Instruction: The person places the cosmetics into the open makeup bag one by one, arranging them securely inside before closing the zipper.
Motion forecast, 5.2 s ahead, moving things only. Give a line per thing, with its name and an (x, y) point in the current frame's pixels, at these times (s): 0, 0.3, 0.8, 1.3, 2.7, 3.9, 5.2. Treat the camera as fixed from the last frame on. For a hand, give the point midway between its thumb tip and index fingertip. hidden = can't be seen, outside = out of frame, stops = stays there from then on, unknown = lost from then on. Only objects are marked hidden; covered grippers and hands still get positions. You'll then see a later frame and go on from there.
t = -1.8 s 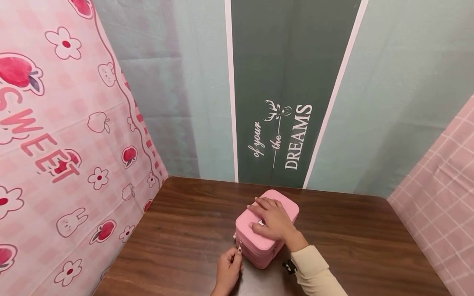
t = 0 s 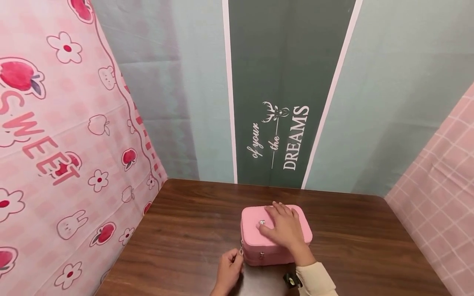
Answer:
left hand: (246, 265) (247, 265) (245, 262) (243, 260) (254, 262) (251, 225) (250, 222)
right hand: (267, 218) (271, 215) (271, 215) (273, 220) (276, 218) (312, 223) (308, 234)

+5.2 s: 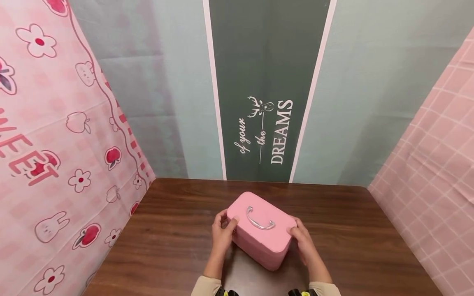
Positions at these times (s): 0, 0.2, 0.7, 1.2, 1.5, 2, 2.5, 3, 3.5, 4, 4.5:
left hand: (237, 216) (236, 214) (237, 213) (259, 244) (260, 246) (247, 239) (236, 234) (236, 237) (247, 247) (247, 246) (242, 236)
right hand: (294, 226) (292, 231) (290, 238) (287, 221) (286, 222) (286, 229) (283, 240) (286, 236) (292, 209) (293, 210) (296, 215)

